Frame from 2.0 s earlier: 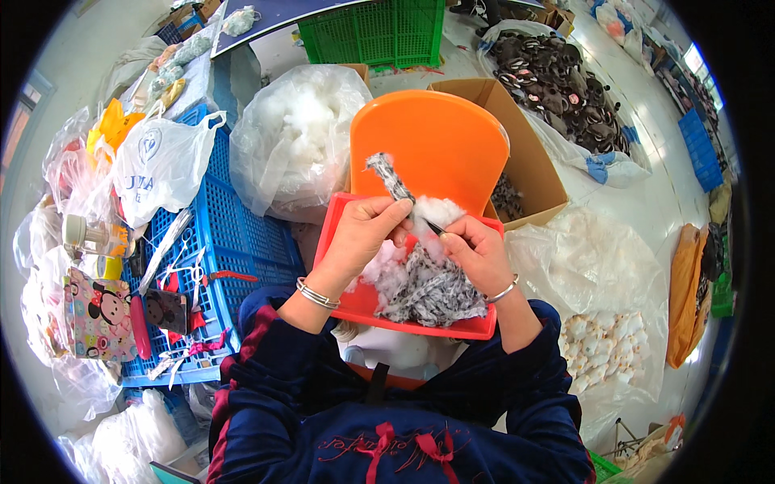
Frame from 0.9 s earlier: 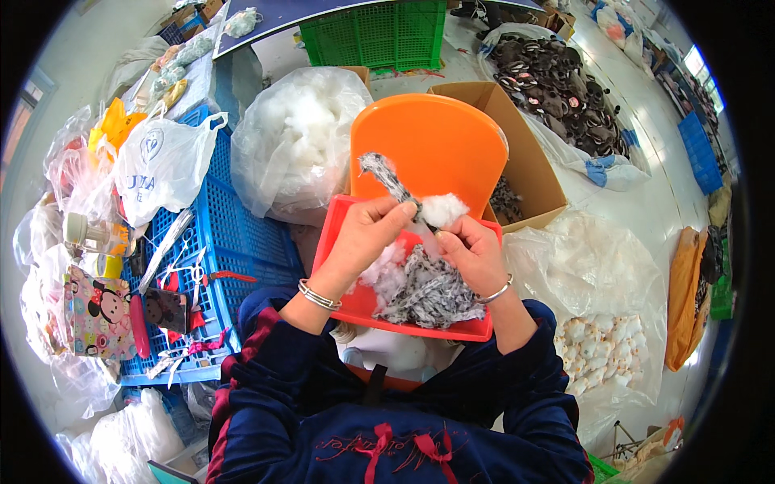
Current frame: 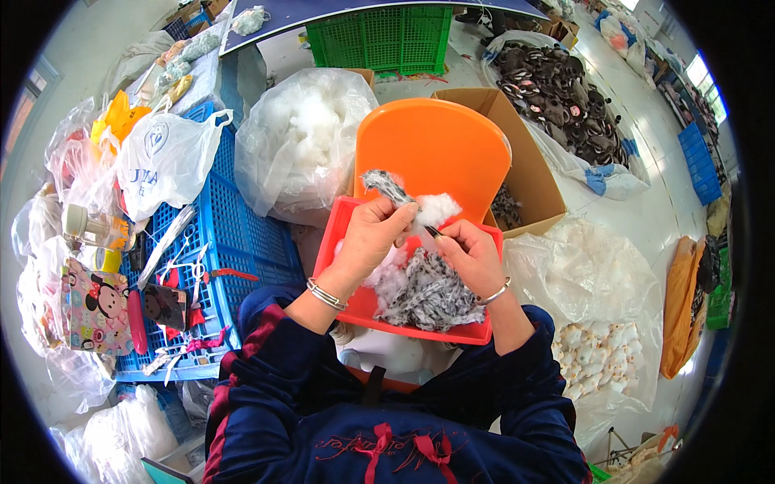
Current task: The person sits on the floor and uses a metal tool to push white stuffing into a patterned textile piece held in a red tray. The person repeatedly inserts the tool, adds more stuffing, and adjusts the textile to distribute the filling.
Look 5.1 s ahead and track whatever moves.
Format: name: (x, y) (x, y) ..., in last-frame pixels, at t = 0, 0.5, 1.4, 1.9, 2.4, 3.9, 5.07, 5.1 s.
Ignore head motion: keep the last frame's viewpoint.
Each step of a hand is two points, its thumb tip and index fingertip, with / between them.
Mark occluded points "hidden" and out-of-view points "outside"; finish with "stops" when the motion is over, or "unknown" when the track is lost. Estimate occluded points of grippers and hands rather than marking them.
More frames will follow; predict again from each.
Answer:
metal tweezers: (436, 234) (438, 234) hidden hidden (445, 229) (460, 210) (516, 191) (514, 192)
gray spotted plush tube: (390, 189) (383, 186) (406, 209) (417, 213) (387, 189) (431, 232) (480, 218) (478, 219)
white stuffing wad: (436, 211) (433, 206) (441, 218) (444, 219) (417, 205) hidden hidden hidden
left hand: (413, 206)/(408, 223) (403, 202)/(402, 219) (421, 215)/(421, 227) (425, 218)/(425, 231) (396, 193)/(394, 215) (433, 242)/(430, 253) (434, 272)/(431, 261) (433, 268)/(430, 253)
right hand: (440, 241)/(440, 242) (444, 243)/(446, 244) (438, 242)/(442, 249) (439, 239)/(442, 246) (451, 238)/(452, 242) (440, 224)/(440, 227) (487, 200)/(482, 211) (483, 203)/(477, 215)

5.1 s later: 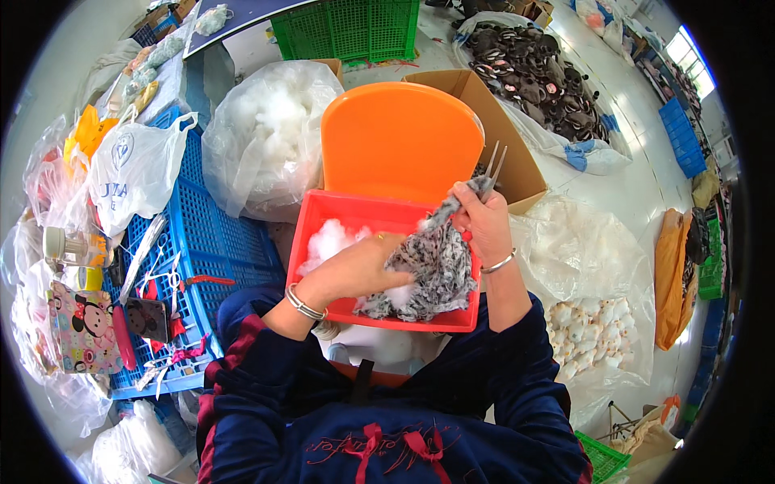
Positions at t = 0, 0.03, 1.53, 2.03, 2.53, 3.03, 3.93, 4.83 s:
metal tweezers: (492, 172) (490, 173) (481, 195) (459, 196) (478, 194) (549, 158) (404, 215) (497, 172)
gray spotted plush tube: (455, 202) (453, 203) (434, 219) (436, 213) (451, 217) (511, 145) hidden hidden
left hand: (411, 262)/(408, 251) (409, 258)/(406, 242) (412, 235)/(408, 223) (404, 222)/(410, 230) (399, 236)/(386, 247) (380, 208)/(377, 200) (366, 208)/(364, 210) (413, 256)/(401, 265)
right hand: (462, 183)/(457, 195) (457, 187)/(452, 199) (449, 201)/(443, 210) (423, 219)/(417, 216) (441, 215)/(437, 216) (541, 158)/(545, 161) (405, 228)/(412, 228) (468, 191)/(463, 190)

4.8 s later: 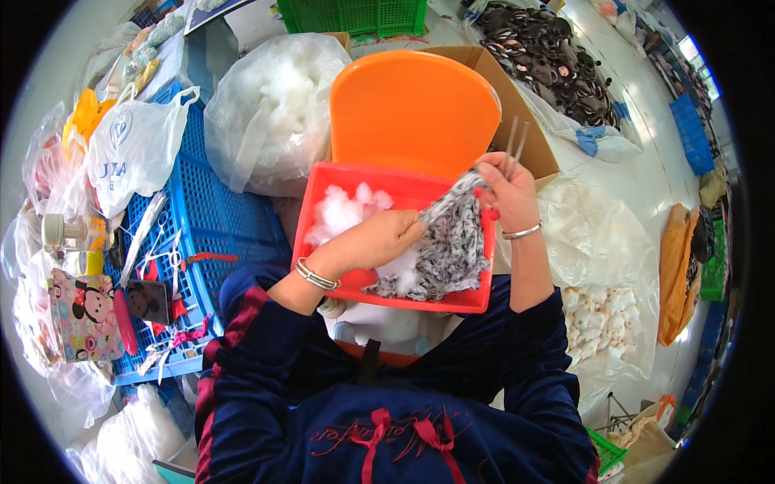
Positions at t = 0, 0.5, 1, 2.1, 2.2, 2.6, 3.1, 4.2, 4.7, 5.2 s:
metal tweezers: (513, 148) (488, 161) (451, 180) (420, 188) (420, 188) (423, 189) (425, 197) (409, 196) (403, 207) (397, 218)
gray spotted plush tube: (451, 198) (430, 201) (395, 180) (357, 139) (356, 138) (364, 137) (378, 155) (333, 122) (323, 117) (350, 139)
white stuffing wad: hidden hidden hidden hidden hidden hidden hidden (362, 262) (362, 262) (379, 198)
left hand: (424, 232)/(412, 242) (428, 223)/(434, 170) (416, 198)/(407, 196) (387, 168)/(395, 164) (385, 169)/(394, 165) (386, 171)/(391, 175) (393, 178)/(387, 193) (363, 144)/(364, 159) (351, 137)/(353, 156) (363, 147)/(380, 156)
right hand: (483, 166)/(477, 165) (458, 184)/(455, 181) (428, 202)/(424, 205) (431, 202)/(434, 199) (431, 201)/(434, 200) (436, 202)/(440, 199) (438, 210)/(442, 208) (421, 213)/(420, 205) (394, 261)/(399, 252) (406, 228)/(413, 227)

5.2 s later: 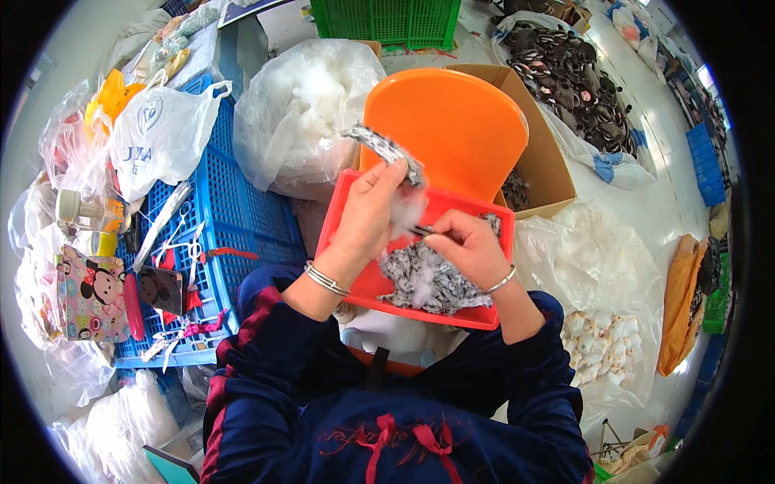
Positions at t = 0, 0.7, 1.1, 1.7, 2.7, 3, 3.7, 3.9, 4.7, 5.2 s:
metal tweezers: (423, 231) (420, 271) (442, 206) (422, 217) (447, 212) (458, 216) (450, 210) (448, 209) (456, 214) (457, 213)
gray spotted plush tube: (386, 150) (357, 137) (395, 160) (373, 145) (399, 155) (414, 168) (393, 159) (389, 157) (413, 179) (426, 191)
white stuffing wad: (408, 211) (379, 195) (420, 220) (397, 211) (426, 203) (443, 214) (426, 200) (424, 198) (440, 215) (443, 220)
left hand: (398, 160)/(414, 170) (372, 146)/(382, 161) (402, 169)/(420, 178) (379, 155)/(392, 160) (414, 177)/(423, 192) (435, 195)/(441, 206) (414, 174)/(415, 192) (409, 171)/(411, 189) (424, 180)/(428, 195) (424, 186)/(429, 190)
right hand: (430, 242)/(436, 241) (423, 283)/(424, 274) (420, 228)/(420, 222) (433, 233)/(438, 222) (454, 222)/(459, 223) (448, 221)/(449, 225) (454, 220)/(459, 219) stops

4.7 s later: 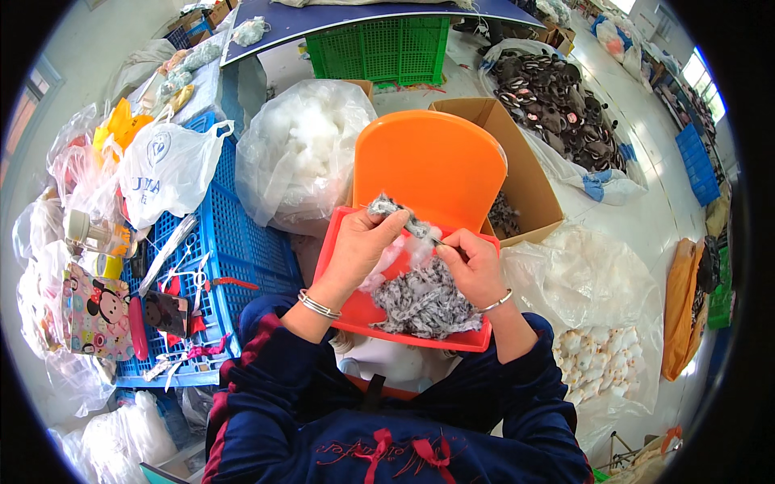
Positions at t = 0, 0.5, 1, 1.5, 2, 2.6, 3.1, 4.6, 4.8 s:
metal tweezers: (440, 244) (440, 243) (457, 226) (475, 207) (475, 199) (532, 180) (443, 227) (484, 205) (453, 215)
gray spotted plush tube: (397, 214) (410, 225) (416, 227) (405, 229) (441, 239) (501, 206) (438, 234) (445, 230) (449, 227)
white stuffing wad: (421, 246) (425, 251) (429, 257) (402, 256) hidden hidden hidden hidden hidden
left hand: (407, 215)/(411, 229) (407, 220)/(413, 224) (424, 237)/(428, 238) (413, 223)/(420, 241) (431, 255)/(428, 277) (427, 268)/(430, 281) (431, 262)/(424, 281) (423, 244)/(420, 247) (425, 249)/(423, 249)
right hand: (440, 249)/(444, 250) (440, 250)/(442, 249) (433, 250)/(433, 251) (461, 235)/(458, 237) (456, 228)/(454, 231) (507, 198)/(505, 202) (428, 249)/(428, 255) (464, 227)/(464, 236) (436, 243)/(437, 249)

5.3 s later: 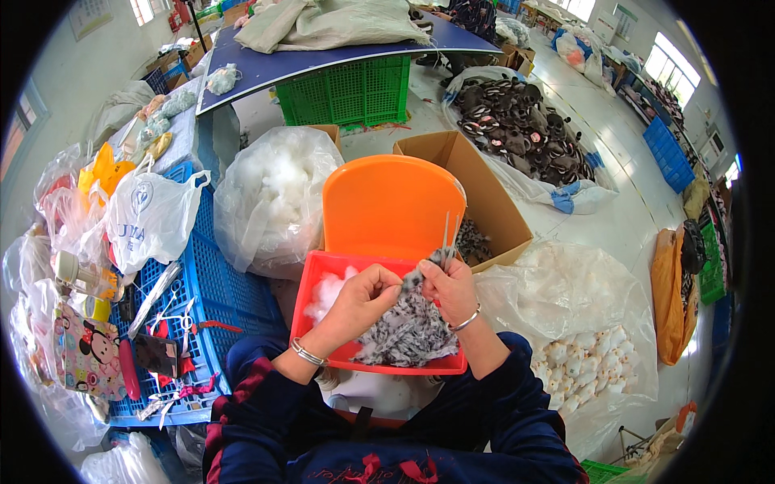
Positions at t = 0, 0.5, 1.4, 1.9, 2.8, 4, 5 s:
metal tweezers: (448, 242) (419, 267) (522, 199) (383, 311) (411, 305) (432, 258) (422, 253)
gray spotted plush tube: (427, 267) (411, 277) hidden hidden hidden hidden hidden
gray spotted plush tube: hidden hidden hidden hidden hidden (407, 298) (377, 258)
left hand: (399, 289)/(399, 286) (399, 297)/(394, 307) (363, 262)/(368, 259) (343, 244)/(350, 242) (351, 254)/(354, 251) (400, 311)/(391, 320) (397, 289)/(399, 290)
right hand: (424, 263)/(428, 276) (403, 285)/(399, 285) (517, 209)/(510, 212) (400, 315)/(406, 310) (418, 319)/(416, 311) (421, 280)/(414, 285) (411, 266)/(401, 282)

